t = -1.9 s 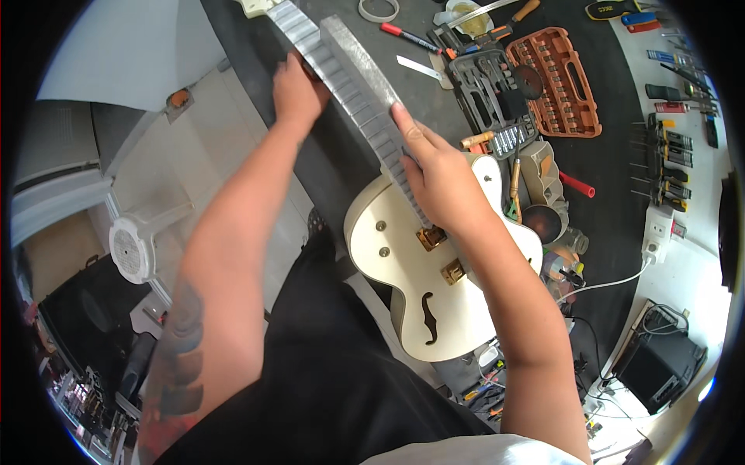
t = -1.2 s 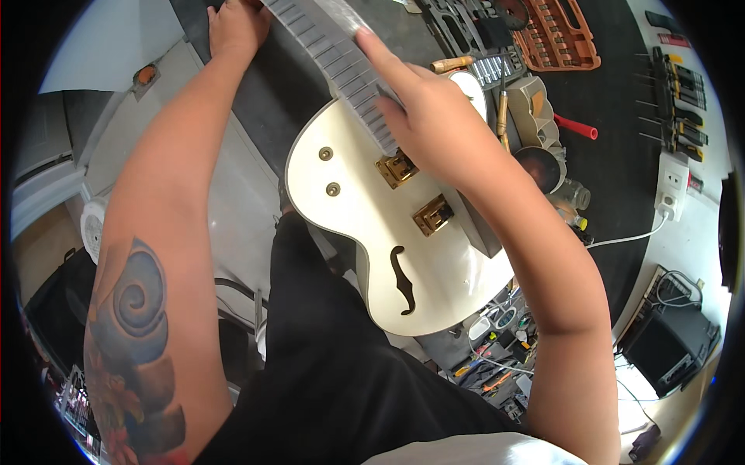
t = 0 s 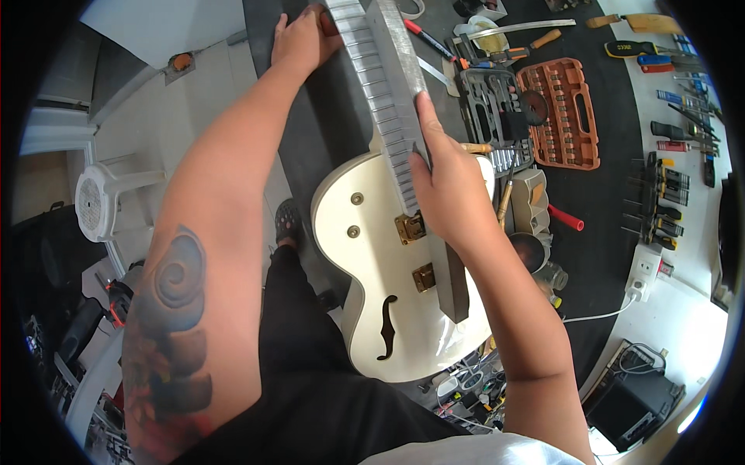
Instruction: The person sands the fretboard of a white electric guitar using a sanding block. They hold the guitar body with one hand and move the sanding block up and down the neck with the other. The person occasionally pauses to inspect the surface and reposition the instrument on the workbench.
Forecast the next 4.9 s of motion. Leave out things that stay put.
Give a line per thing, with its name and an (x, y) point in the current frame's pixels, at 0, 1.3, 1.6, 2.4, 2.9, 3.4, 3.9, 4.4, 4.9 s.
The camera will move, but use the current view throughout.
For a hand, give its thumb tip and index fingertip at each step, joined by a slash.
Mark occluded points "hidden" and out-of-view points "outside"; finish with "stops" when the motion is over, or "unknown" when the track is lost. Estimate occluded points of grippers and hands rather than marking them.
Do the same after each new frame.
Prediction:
long metal sanding beam: (421, 137) (413, 116) (404, 81) (422, 136) (412, 129) (412, 121) (405, 108) (396, 108) (396, 106)
right hand: (416, 162)/(425, 97) (403, 104)/(400, 48) (384, 58)/(378, 7) (411, 133)/(407, 75) (403, 117)/(401, 64) (400, 102)/(394, 55) (389, 85)/(385, 35) (382, 86)/(381, 37) (382, 71)/(380, 18)

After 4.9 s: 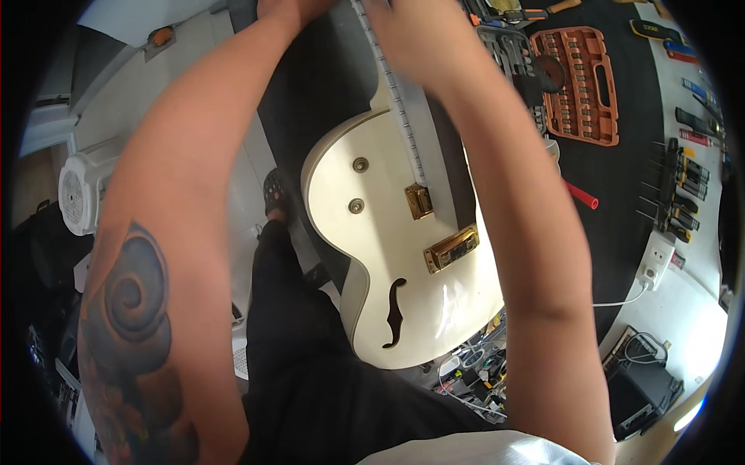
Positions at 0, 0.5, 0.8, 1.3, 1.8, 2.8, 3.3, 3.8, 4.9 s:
long metal sanding beam: (407, 56) (398, 55) (416, 101) (400, 105) (408, 115) (414, 125) (437, 137) (447, 146) (444, 91)
right hand: (392, 13)/outside (373, 11)/outside (410, 91)/(405, 25) (401, 91)/(400, 20) (405, 106)/(398, 36) (425, 122)/(416, 55) (434, 130)/(430, 58) (445, 158)/(447, 88) (434, 82)/(435, 21)

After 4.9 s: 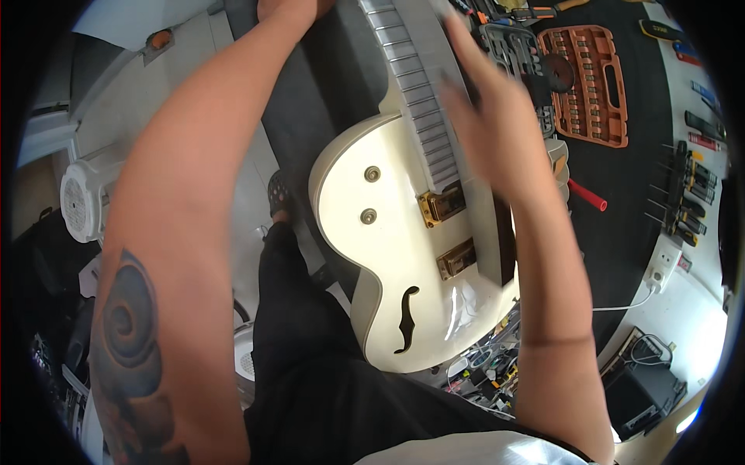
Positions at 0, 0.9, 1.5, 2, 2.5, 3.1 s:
long metal sanding beam: (454, 93) (461, 126) (454, 81) (455, 83) (449, 92) (405, 44)
right hand: (444, 83)/(444, 19) (460, 130)/(462, 60) (443, 74)/(441, 9) (444, 81)/(440, 16) (434, 86)/(432, 24) (371, 10)/outside

